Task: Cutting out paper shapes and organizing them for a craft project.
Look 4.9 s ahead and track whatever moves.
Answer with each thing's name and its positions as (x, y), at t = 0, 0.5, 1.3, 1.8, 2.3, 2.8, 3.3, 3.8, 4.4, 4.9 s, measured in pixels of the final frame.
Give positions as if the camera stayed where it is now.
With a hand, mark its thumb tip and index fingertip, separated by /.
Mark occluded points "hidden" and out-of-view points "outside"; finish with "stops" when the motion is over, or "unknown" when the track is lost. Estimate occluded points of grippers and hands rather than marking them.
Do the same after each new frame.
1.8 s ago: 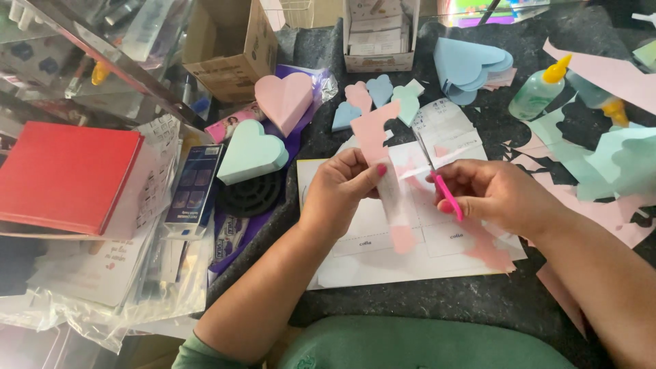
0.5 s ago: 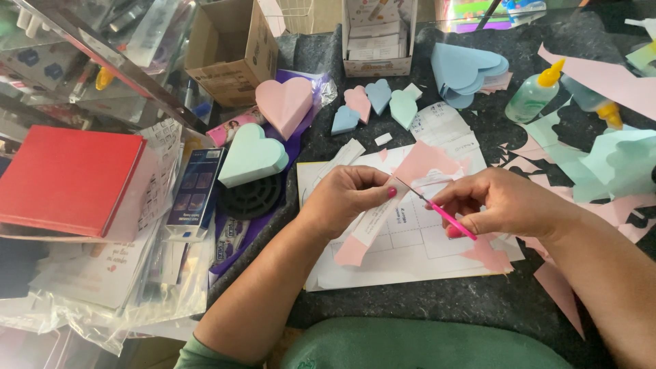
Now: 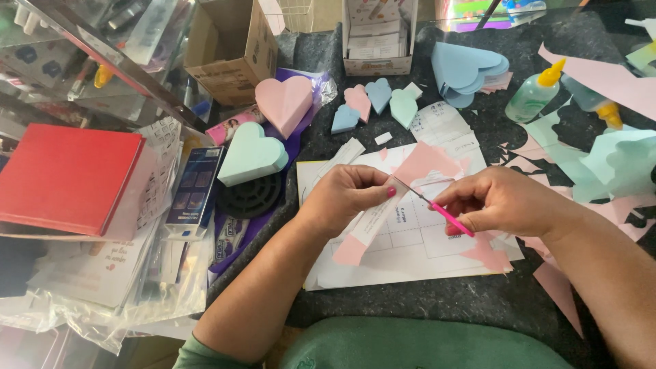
pink-handled scissors: (435, 206) (442, 185) (451, 162) (433, 191) (430, 184) (430, 180) (430, 176) (470, 157) (452, 225) (461, 227)
pink paper strip with white printed label: (375, 216) (376, 210) (368, 145) (364, 141) (382, 151) (382, 150) (380, 148) (386, 154) (404, 164) (420, 204)
left hand: (391, 192)/(395, 189) (388, 183)/(391, 186) (343, 146)/(347, 147) (336, 148)/(339, 135) (357, 158)/(361, 138) (360, 159)/(365, 138) (359, 157)/(365, 137) (362, 161)/(362, 158) (376, 167)/(375, 175) (425, 211)/(419, 203)
right hand: (455, 233)/(433, 213) (453, 215)/(441, 196) (454, 189)/(438, 164) (432, 220)/(417, 185) (427, 211)/(415, 184) (428, 206)/(416, 184) (429, 201)/(422, 190) (471, 190)/(462, 169) (478, 227)/(469, 210) (423, 216)/(425, 214)

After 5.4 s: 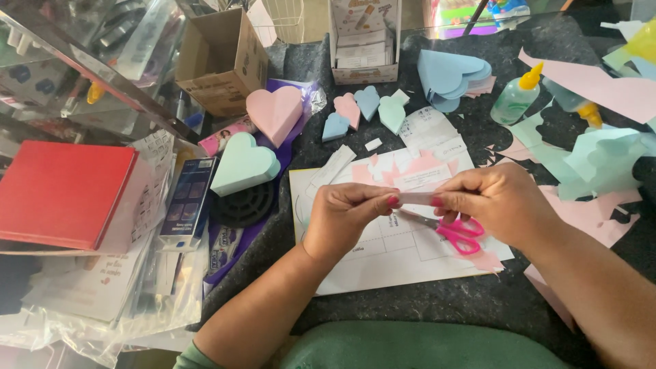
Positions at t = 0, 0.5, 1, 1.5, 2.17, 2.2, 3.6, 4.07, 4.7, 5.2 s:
pink-handled scissors: (443, 228) (443, 228) (443, 228) (443, 228) (443, 228) (443, 228) (443, 228) (443, 228) (446, 226) (467, 186)
pink paper strip with white printed label: (415, 198) (484, 128) (495, 140) stops
jagged pink paper with white printed label: (422, 177) (422, 177) (422, 177) (434, 180) (430, 190) (430, 190) (456, 203) (419, 175) (395, 162) (379, 157)
left hand: (395, 200)/(395, 192) (371, 175)/(365, 176) (400, 205)/(395, 167) (394, 199)/(385, 152) (392, 197)/(389, 155) (393, 197)/(389, 155) (414, 214)/(415, 189) (384, 175)/(386, 174) (371, 165)/(369, 166) (362, 161)/(359, 157)
right hand: (439, 203)/(432, 194) (502, 123)/(511, 129) (451, 178)/(450, 155) (452, 185)/(448, 161) (441, 191)/(436, 174) (443, 190)/(436, 176) (444, 200)/(427, 186) (465, 173)/(471, 167) (468, 240)/(468, 230) (493, 205)/(468, 185)

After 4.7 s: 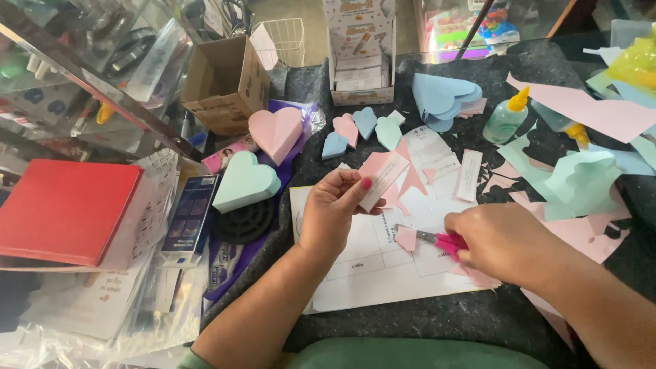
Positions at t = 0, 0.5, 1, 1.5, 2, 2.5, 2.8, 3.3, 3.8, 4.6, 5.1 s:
pink-handled scissors: (439, 240) (458, 201) (414, 204) (410, 201) (409, 201) (416, 194) (416, 194) (431, 176) (446, 187) (442, 191) (448, 215)
jagged pink paper with white printed label: (382, 180) (370, 174) (373, 175) (385, 185) (386, 185) (400, 196) (400, 196) (396, 196) (390, 205) (385, 205) (382, 203)
left hand: (366, 182)/(365, 183) (358, 178)/(356, 175) (361, 177)/(368, 171) (377, 191)/(383, 186) (377, 191)/(385, 189) (396, 204)/(402, 206) (397, 205)/(402, 208) (391, 203)/(394, 208) (376, 213)/(375, 222) (370, 212)/(385, 193) (366, 209)/(382, 192)
right hand: (462, 255)/(462, 244) (485, 220)/(461, 201) (424, 228)/(413, 209) (410, 224)/(409, 202) (412, 223)/(406, 205) (417, 218)/(411, 197) (416, 219)/(410, 198) (430, 201)/(425, 182) (468, 205)/(450, 175) (463, 215)/(451, 175) (467, 239)/(445, 221)

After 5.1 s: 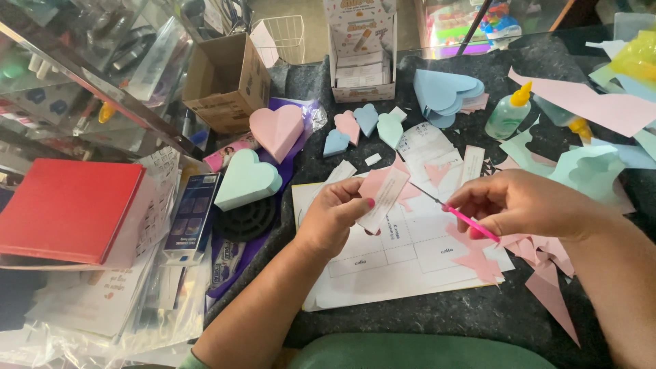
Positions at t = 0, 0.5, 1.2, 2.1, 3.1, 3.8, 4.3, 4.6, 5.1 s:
pink-handled scissors: (451, 210) (444, 207) (426, 198) (430, 189) (445, 210) (443, 209) (443, 210) (442, 209) (448, 196)
jagged pink paper with white printed label: (384, 199) (388, 208) (398, 202) (399, 205) (391, 217) stops
left hand: (368, 205)/(384, 187) (373, 213)/(390, 194) (391, 208)/(397, 199) (390, 211)/(397, 202) (374, 225)/(395, 201) (373, 226)/(396, 199) (373, 226)/(394, 206) (372, 226)/(395, 208) (375, 224)/(396, 201)
right hand: (470, 235)/(448, 217) (462, 233)/(440, 215) (424, 230)/(411, 198) (428, 219)/(416, 192) (467, 238)/(443, 213) (464, 239)/(442, 215) (464, 240)/(442, 214) (461, 237)/(442, 214) (469, 219)/(448, 201)

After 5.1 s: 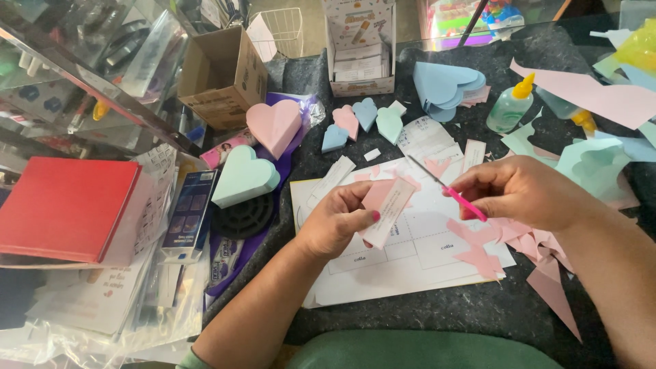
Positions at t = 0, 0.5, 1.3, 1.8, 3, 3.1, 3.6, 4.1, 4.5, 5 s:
pink-handled scissors: (449, 191) (454, 172) (475, 148) (442, 170) (419, 209) stops
jagged pink paper with white printed label: (390, 213) (403, 219) (416, 207) (411, 205) (359, 176) stops
left hand: (374, 220)/(396, 197) (389, 227)/(382, 228) (398, 219)/(394, 231) (396, 215)/(395, 217) (367, 191)/(365, 200) (367, 194)/(368, 199) (367, 192)/(369, 197) stops
right hand: (470, 214)/(449, 196) (455, 200)/(446, 153) (468, 174)/(475, 132) (444, 199)/(447, 152) (442, 234)/(420, 211) (442, 234)/(419, 210) (436, 237)/(417, 211) (437, 234)/(417, 214) (438, 234)/(417, 214) (443, 231)/(420, 213)

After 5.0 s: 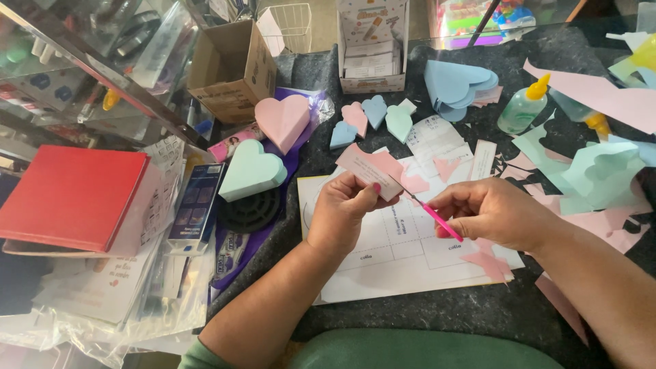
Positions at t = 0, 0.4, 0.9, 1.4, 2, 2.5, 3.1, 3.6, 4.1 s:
jagged pink paper with white printed label: (369, 173) (367, 172) (384, 185) (384, 185) (393, 193) (388, 190) (398, 199) stops
left hand: (378, 188)/(381, 189) (376, 189)/(379, 189) (371, 179)/(376, 190) (372, 180)/(377, 190) (385, 185)/(385, 195) (379, 182)/(381, 192) (390, 192)/(390, 201) stops
right hand: (452, 229)/(429, 211) (448, 230)/(429, 212) (448, 233)/(427, 211) (449, 229)/(429, 208) (439, 243)/(425, 218) (439, 236)/(426, 216) (437, 237)/(426, 212) (436, 231)/(426, 211) (437, 222)/(428, 203)

